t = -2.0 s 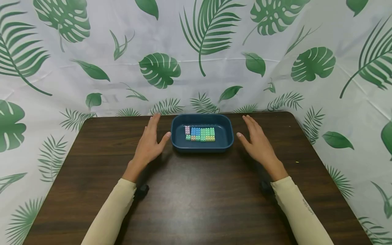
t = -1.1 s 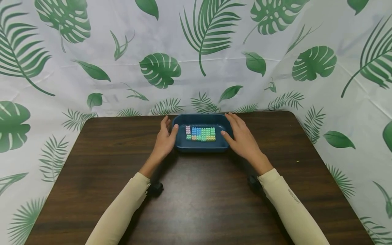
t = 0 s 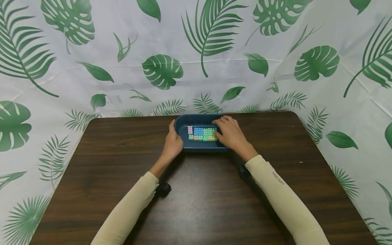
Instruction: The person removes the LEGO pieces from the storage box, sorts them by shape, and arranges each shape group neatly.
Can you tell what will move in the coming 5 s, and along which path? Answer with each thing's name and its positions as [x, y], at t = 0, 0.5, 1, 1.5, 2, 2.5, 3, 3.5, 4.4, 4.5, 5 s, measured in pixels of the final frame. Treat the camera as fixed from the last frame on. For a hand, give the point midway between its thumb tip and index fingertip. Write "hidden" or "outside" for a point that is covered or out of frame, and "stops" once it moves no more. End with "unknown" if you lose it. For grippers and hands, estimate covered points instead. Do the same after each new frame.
green rectangular LEGO brick: [214, 131] [215, 132] [216, 132] [216, 132] [216, 130] [214, 129] [204, 136] [193, 152] [188, 168] [188, 169] [189, 172]
right hand: [215, 128] [215, 131] [216, 132] [216, 132] [216, 129] [214, 128] [204, 135] [192, 151] [188, 168] [188, 168] [188, 171]

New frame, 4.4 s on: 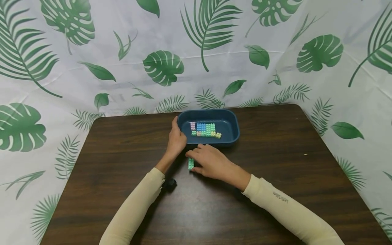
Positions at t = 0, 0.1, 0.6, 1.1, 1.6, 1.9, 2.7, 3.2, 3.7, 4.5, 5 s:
right hand: [191, 163] [191, 163] [192, 166] [191, 167] [193, 164] [197, 148] [212, 124] stops

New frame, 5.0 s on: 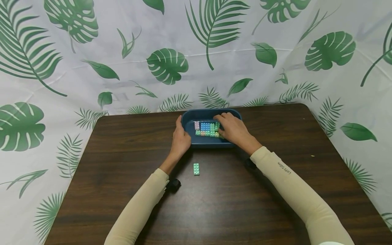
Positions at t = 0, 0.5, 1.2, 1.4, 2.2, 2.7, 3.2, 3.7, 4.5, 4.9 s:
green rectangular LEGO brick: [217, 127] [218, 124] [211, 133] [208, 141] [204, 165] [204, 169] stops
right hand: [217, 125] [218, 122] [209, 131] [206, 138] [202, 163] [201, 167] [203, 168] [210, 153] [213, 134] [217, 126]

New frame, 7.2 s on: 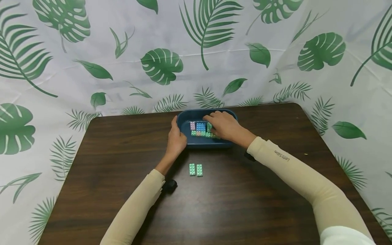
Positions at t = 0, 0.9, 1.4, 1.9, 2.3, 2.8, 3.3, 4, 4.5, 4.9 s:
green rectangular LEGO brick: [209, 127] [207, 131] [204, 152] [207, 166] [207, 167] stops
right hand: [209, 125] [207, 130] [204, 150] [205, 163] [204, 165] [204, 166] [206, 162] [206, 136] [206, 124] [202, 124]

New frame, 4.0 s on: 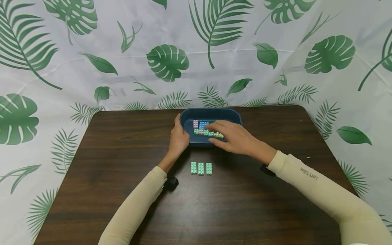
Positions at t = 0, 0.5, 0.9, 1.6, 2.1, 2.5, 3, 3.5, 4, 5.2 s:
blue rectangular LEGO brick: [206, 125] [206, 125] [206, 125] [206, 126] [206, 125] [207, 126] [211, 126] [216, 146] [219, 166] [218, 168]
right hand: [210, 135] [210, 123] [206, 123] [204, 124] [204, 125] [204, 124] [208, 125] [213, 142] [216, 163] [215, 165]

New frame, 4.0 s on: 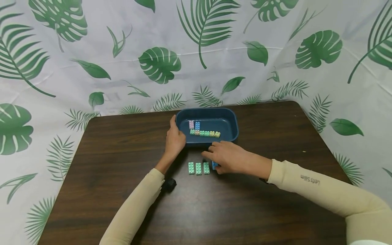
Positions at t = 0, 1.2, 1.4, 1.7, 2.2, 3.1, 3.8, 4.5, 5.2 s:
blue rectangular LEGO brick: [197, 126] [197, 126] [197, 126] [197, 126] [197, 126] [197, 126] [197, 125] [199, 124] [217, 127]
right hand: [211, 162] [210, 164] [209, 157] [210, 142] [208, 130] [201, 127] [200, 127] [202, 126] [220, 128]

